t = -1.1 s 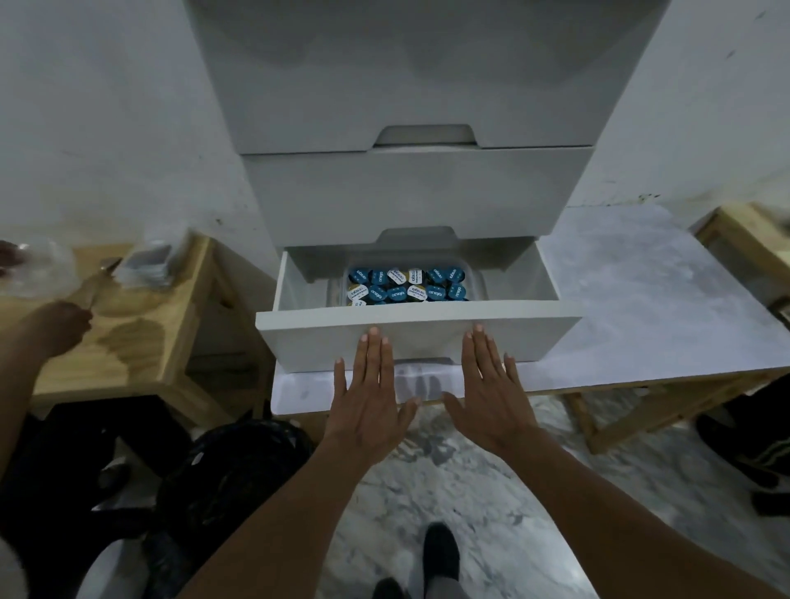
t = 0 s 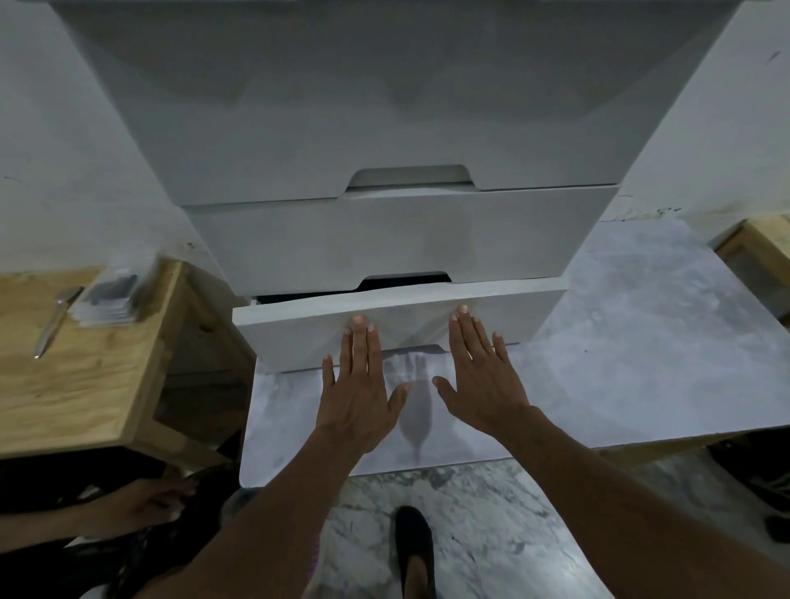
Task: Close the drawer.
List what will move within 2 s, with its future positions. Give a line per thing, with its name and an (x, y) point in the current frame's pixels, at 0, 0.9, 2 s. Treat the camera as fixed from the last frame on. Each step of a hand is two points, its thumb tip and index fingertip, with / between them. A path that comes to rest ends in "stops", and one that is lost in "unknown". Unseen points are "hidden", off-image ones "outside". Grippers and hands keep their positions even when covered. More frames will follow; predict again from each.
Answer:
left hand: (407, 379)/(364, 329) (385, 377)/(339, 322) (388, 354)/(346, 305)
right hand: (433, 371)/(457, 315) (426, 353)/(457, 297) (443, 353)/(461, 296)

